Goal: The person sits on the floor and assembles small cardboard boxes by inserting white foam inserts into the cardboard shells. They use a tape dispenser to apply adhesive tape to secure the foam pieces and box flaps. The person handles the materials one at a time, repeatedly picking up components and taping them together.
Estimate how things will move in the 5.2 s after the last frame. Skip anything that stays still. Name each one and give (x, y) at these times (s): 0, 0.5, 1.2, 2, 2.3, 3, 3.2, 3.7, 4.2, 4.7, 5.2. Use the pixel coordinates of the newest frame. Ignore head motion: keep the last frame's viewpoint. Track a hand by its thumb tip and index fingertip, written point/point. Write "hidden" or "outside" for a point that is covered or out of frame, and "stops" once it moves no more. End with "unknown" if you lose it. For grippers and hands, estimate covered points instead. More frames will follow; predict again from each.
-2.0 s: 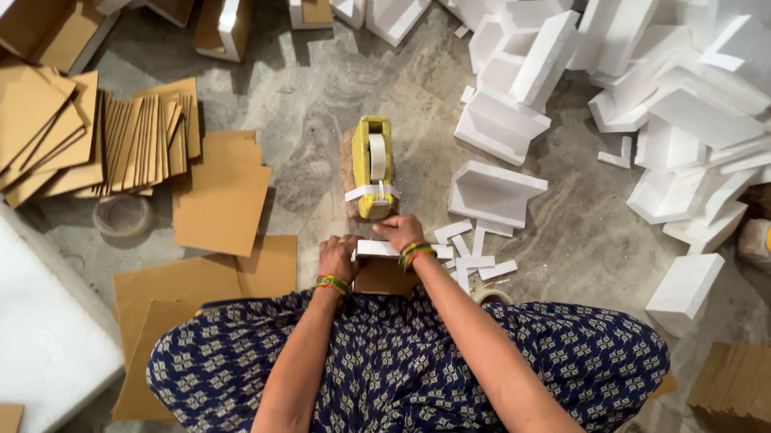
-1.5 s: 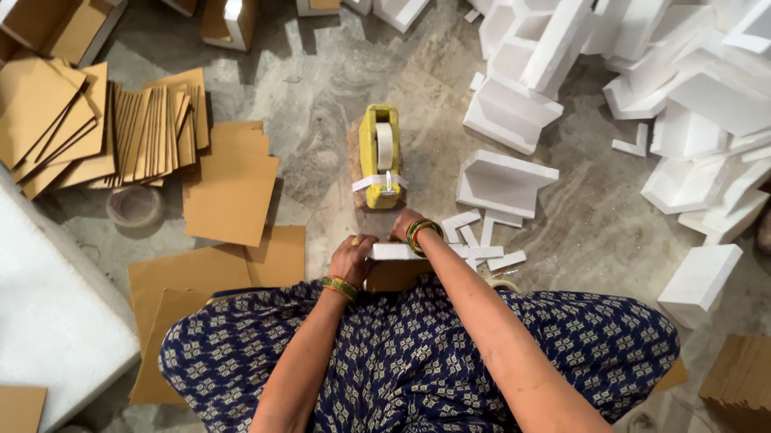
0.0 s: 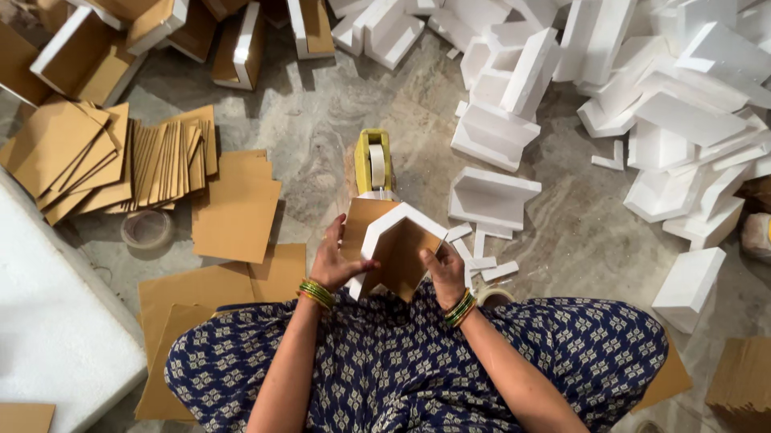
cardboard-covered foam corner piece: (392, 247) (345, 273) (349, 269) (349, 276) (357, 283) (402, 265) (401, 270) (393, 270) (405, 269) stops
left hand: (379, 266)/(342, 217) (364, 261)/(369, 243) (371, 260)/(372, 238) (386, 267)/(372, 248) (388, 268)/(375, 250) (370, 255)/(365, 228) (366, 259)/(368, 240) (365, 260)/(369, 245) (368, 269)/(370, 246) (378, 266)/(372, 247) (381, 267)/(371, 242)
right hand: (423, 254)/(423, 249) (407, 211)/(406, 204) (385, 277)/(388, 271) (380, 242)/(384, 240) (380, 246)/(387, 247) (438, 263)/(432, 243) (435, 264)/(429, 244) (381, 222)/(384, 219) (375, 276)/(376, 275) (391, 246)/(396, 241) (379, 241)/(384, 235)

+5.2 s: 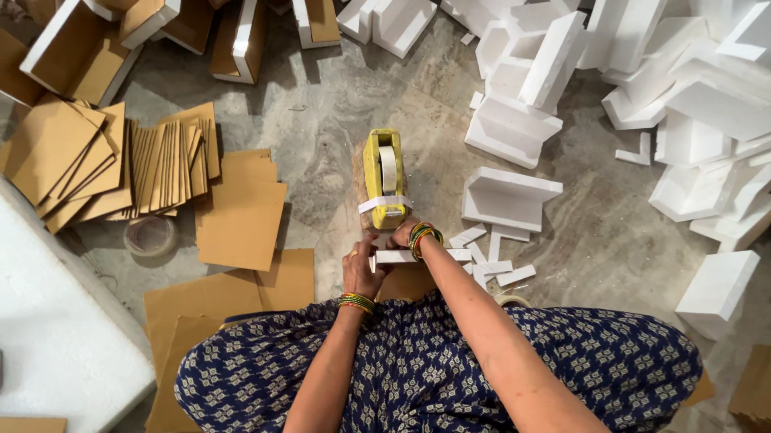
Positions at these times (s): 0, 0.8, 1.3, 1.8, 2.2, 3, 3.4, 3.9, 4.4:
cardboard-covered foam corner piece: (413, 271) (470, 240) hidden hidden hidden hidden hidden hidden hidden
white L-shaped foam insert: (508, 200) (508, 200) (508, 200) (500, 188) (433, 240) (372, 349) (372, 349) (415, 273) (394, 239)
small brown cardboard sheet: (241, 225) (241, 225) (228, 227) (234, 234) (253, 212) (367, 278) (392, 267) stops
left hand: (391, 267)/(380, 241) (342, 250)/(313, 216) (265, 259)/(235, 236) (255, 275)/(225, 248) (217, 252)/(222, 252) (324, 266)/(327, 250) (357, 271)/(341, 260) (355, 260)/(341, 252) (356, 255)/(345, 231)
right hand: (388, 236)/(393, 230) (497, 239)/(496, 217) (550, 4)/(533, 10) (518, 194)/(516, 167) (456, 215)/(452, 200) (415, 265)/(414, 244) (428, 265)/(434, 255) (423, 266)/(434, 229) (412, 258)/(422, 242)

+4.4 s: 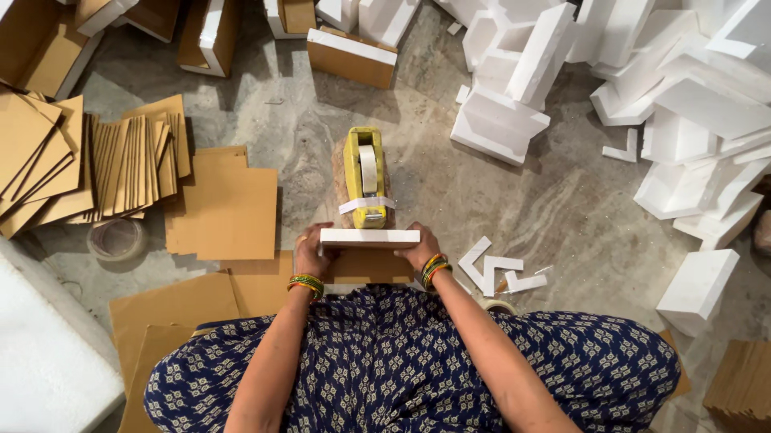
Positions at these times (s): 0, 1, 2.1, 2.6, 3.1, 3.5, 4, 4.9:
white L-shaped foam insert: (370, 238) (330, 346) outside hidden outside outside hidden hidden
small brown cardboard sheet: (370, 263) (361, 277) (358, 279) (348, 302) (308, 307) (307, 299) (323, 302) (354, 265)
large brown cardboard sheet: (146, 367) (156, 352) (284, 272) (289, 258) (276, 258) (281, 254) (318, 266) (356, 227)
left hand: (338, 248)/(328, 224) (205, 311)/(176, 297) (254, 251)/(234, 238) (247, 255)/(255, 239) (253, 248)/(259, 236) (265, 252)/(273, 241) (301, 285)/(304, 266) (318, 272)/(291, 214)
right hand: (396, 253)/(406, 237) (388, 260)/(388, 240) (400, 247)/(393, 228) (379, 248)/(358, 250) (339, 256)/(317, 258) (337, 249)/(319, 251) (356, 258)/(344, 243) (400, 252)/(403, 231)

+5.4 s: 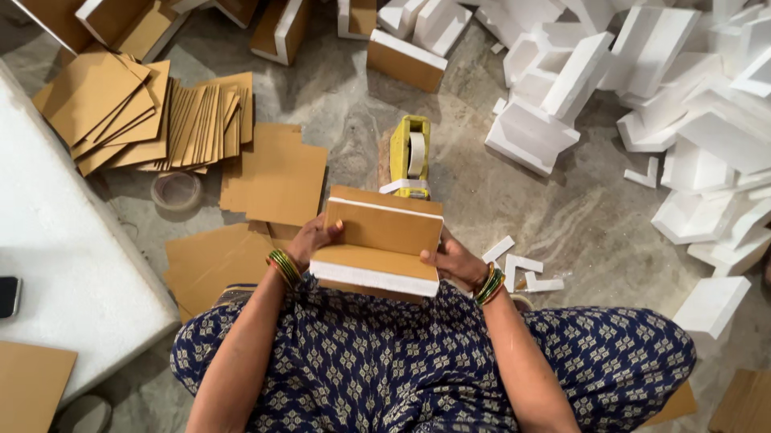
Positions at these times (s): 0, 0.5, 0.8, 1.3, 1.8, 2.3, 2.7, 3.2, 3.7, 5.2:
white L-shaped foam insert: (379, 244) (379, 249) (381, 243) (385, 233) (398, 230) (382, 237) (390, 242) (381, 239) (377, 241) (373, 244)
small brown cardboard sheet: (379, 245) (379, 250) (381, 244) (382, 247) (392, 251) (378, 263) (388, 264) (382, 262) (379, 263) (375, 265)
large brown cardboard sheet: (385, 198) (385, 204) (382, 199) (386, 204) (399, 211) (383, 230) (391, 235) (382, 233) (378, 234) (374, 237)
left hand: (344, 225)/(346, 223) (344, 230)/(347, 219) (347, 230)/(345, 206) (348, 241)/(351, 221) (346, 245)/(320, 180) (356, 231)/(352, 225) (364, 251)/(354, 231) (411, 245)/(404, 216) (404, 248)/(402, 231) (402, 255)/(393, 235)
right hand: (424, 252)/(422, 218) (421, 257)/(419, 225) (414, 250)/(429, 220) (422, 241)/(441, 214) (422, 249)/(425, 227) (408, 255)/(413, 235) (414, 255)/(423, 238) (406, 247)/(409, 234) (423, 205)/(422, 196) (413, 229)/(414, 225)

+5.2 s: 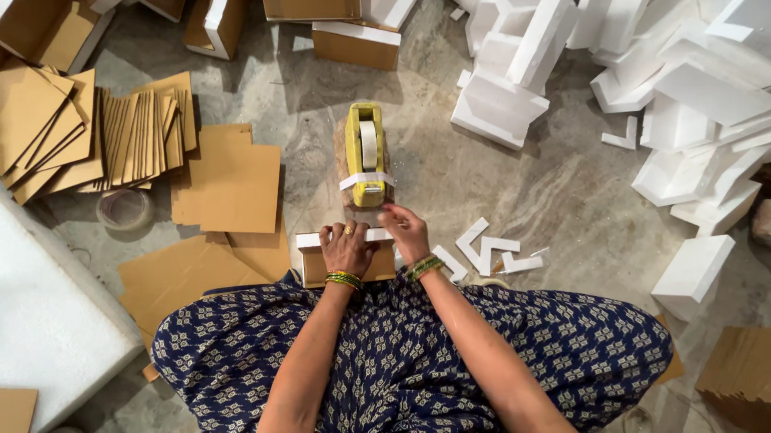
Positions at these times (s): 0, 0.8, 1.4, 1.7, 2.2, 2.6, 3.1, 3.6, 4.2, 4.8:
white L-shaped foam insert: (345, 242) (349, 239) (396, 239) (393, 235) (401, 237) (403, 241) (401, 237) (397, 239) (399, 244) (390, 216)
small brown cardboard sheet: (348, 263) (350, 263) (391, 261) (392, 257) (398, 257) (403, 260) (392, 261) (385, 262) (381, 265) (389, 239)
large brown cardboard sheet: (345, 235) (349, 232) (396, 232) (393, 228) (401, 231) (404, 234) (401, 229) (397, 232) (408, 236) (391, 207)
left hand: (375, 249)/(364, 230) (380, 242)/(363, 225) (364, 240)/(362, 221) (364, 240)/(365, 222) (361, 242)/(364, 223) (363, 250)/(365, 228) (368, 246)/(363, 226) (368, 248)/(363, 216) (364, 245)/(366, 231) (357, 227)/(351, 201)
right hand: (385, 222)/(387, 217) (403, 238)/(393, 222) (427, 247)/(425, 230) (384, 177)/(387, 175) (370, 272)/(371, 264) (368, 254)/(369, 255) (373, 210)/(377, 209) (369, 221)/(373, 213) (378, 257)/(374, 235) (402, 230)/(408, 218)

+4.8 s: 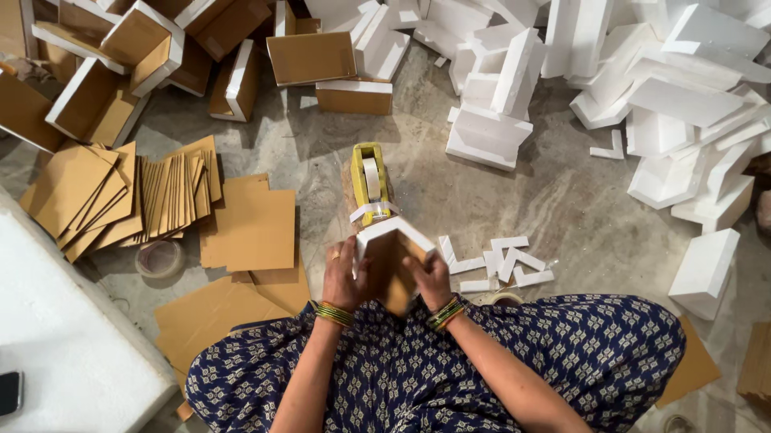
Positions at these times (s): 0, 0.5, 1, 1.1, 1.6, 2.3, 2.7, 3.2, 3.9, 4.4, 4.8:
white L-shaped foam insert: (394, 247) (351, 269) (350, 269) (350, 272) (352, 271) (352, 276) (353, 275) (369, 262) (396, 262) (410, 264) (411, 265)
small brown cardboard sheet: (395, 268) (355, 293) (352, 292) (352, 295) (353, 293) (354, 300) (355, 298) (372, 286) (399, 284) (411, 284) (414, 285)
large brown cardboard sheet: (394, 238) (351, 262) (350, 262) (350, 265) (352, 263) (352, 269) (353, 268) (369, 255) (395, 254) (409, 255) (411, 257)
left hand: (363, 259)/(355, 235) (377, 268)/(380, 252) (381, 271)/(376, 250) (381, 272)/(376, 250) (387, 275)/(375, 254) (391, 279)/(372, 260) (391, 280)/(375, 262) (361, 272)/(347, 244) (376, 273)/(372, 255) stops
right hand: (406, 259)/(413, 247) (378, 207)/(378, 212) (391, 287)/(391, 278) (389, 286)/(392, 279) (390, 283)/(390, 281) (382, 253)/(388, 255) (388, 265)/(399, 260) (400, 264)/(393, 245) (381, 209)/(383, 210) (382, 294)/(383, 287) (381, 291)/(386, 286)

